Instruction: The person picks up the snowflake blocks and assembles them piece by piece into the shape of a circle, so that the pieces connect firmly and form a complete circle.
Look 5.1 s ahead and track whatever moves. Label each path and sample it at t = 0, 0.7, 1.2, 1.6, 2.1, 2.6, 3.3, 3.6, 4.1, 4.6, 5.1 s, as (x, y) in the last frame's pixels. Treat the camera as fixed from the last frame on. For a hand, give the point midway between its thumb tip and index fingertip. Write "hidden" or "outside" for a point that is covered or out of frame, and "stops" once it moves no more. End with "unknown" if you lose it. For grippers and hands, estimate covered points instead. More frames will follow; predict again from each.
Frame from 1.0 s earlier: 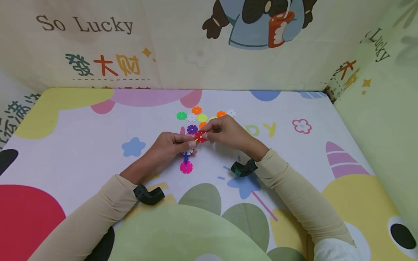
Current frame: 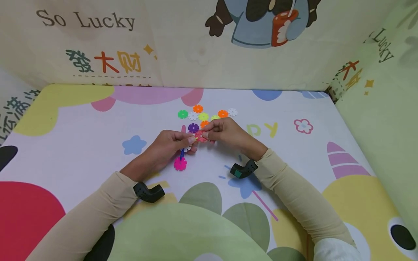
right hand: (202, 135) (200, 133) (197, 133) (203, 125) (208, 123) (210, 122) (210, 122) (208, 122) (205, 125) (204, 126) (204, 128)

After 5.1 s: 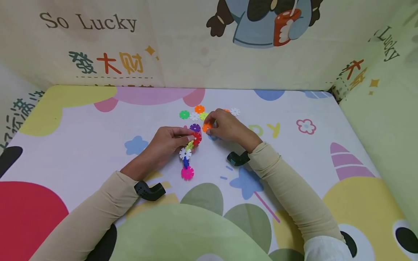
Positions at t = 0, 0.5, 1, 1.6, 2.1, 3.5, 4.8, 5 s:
orange snowflake block: (207, 128) (209, 129) (210, 129) (206, 130) (203, 132) (197, 133) stops
right hand: (205, 128) (209, 128) (211, 126) (206, 127) (205, 131) (200, 133) (197, 133) (197, 133)

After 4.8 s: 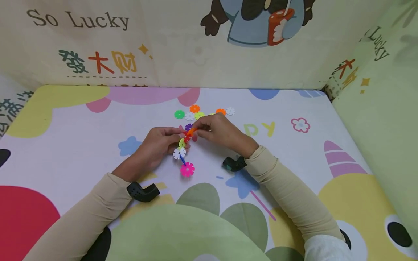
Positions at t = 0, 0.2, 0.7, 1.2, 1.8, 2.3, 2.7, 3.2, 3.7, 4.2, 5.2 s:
purple snowflake block: (189, 127) (189, 127) (189, 127) (189, 127) (191, 128) (196, 125) (204, 120) (202, 124) (201, 127) (201, 131) (200, 134)
right hand: (193, 133) (192, 132) (194, 130) (194, 125) (190, 128) (195, 124) (203, 119) (202, 122) (201, 123) (199, 127) (196, 129)

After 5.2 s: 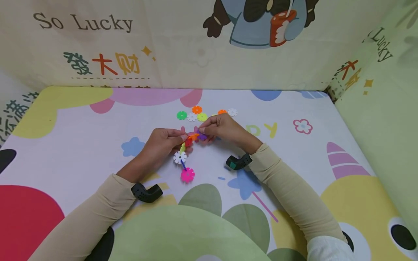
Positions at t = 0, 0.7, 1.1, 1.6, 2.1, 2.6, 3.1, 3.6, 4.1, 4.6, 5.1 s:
multicolored snowflake block chain: (180, 157) (182, 165) (179, 164) (187, 166) (185, 165) (186, 164) (186, 160) stops
red snowflake block: (188, 143) (185, 150) (182, 150) (184, 155) (184, 155) (184, 154) (182, 150) stops
orange snowflake block: (193, 137) (189, 142) (186, 146) (188, 146) (190, 146) (190, 145) (187, 142) stops
purple snowflake block: (202, 135) (197, 137) (194, 137) (195, 141) (197, 139) (196, 139) (193, 134) stops
white snowflake block: (233, 112) (233, 112) (233, 112) (233, 112) (233, 112) (233, 112) (230, 112) (219, 114) (213, 120) (207, 126) (200, 129)
left hand: (186, 136) (194, 140) (189, 137) (193, 142) (192, 140) (192, 140) (189, 135) stops
right hand: (198, 130) (195, 131) (206, 119) (228, 105) (232, 110) (232, 111) (231, 109) (219, 111) (211, 117) (205, 125) (202, 128)

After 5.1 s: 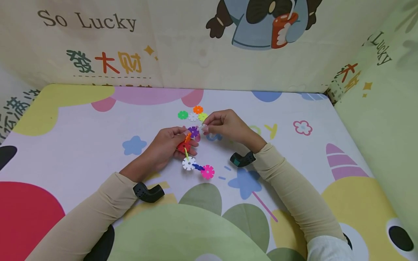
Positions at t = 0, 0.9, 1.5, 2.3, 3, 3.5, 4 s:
multicolored snowflake block chain: (188, 157) (183, 157) (180, 159) (183, 160) (188, 163) stops
right hand: (203, 128) (199, 128) (198, 131) (197, 132) (198, 130) (211, 118) (224, 113)

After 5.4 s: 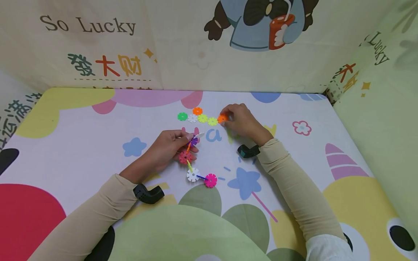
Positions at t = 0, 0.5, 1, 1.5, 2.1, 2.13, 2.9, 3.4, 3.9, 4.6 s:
orange snowflake block: (222, 118) (223, 121) (223, 119) (219, 121) (212, 128) (211, 128) (208, 134) stops
right hand: (221, 119) (223, 118) (223, 117) (219, 119) (211, 124) (210, 124) (207, 129) (206, 129) (206, 129) (202, 129)

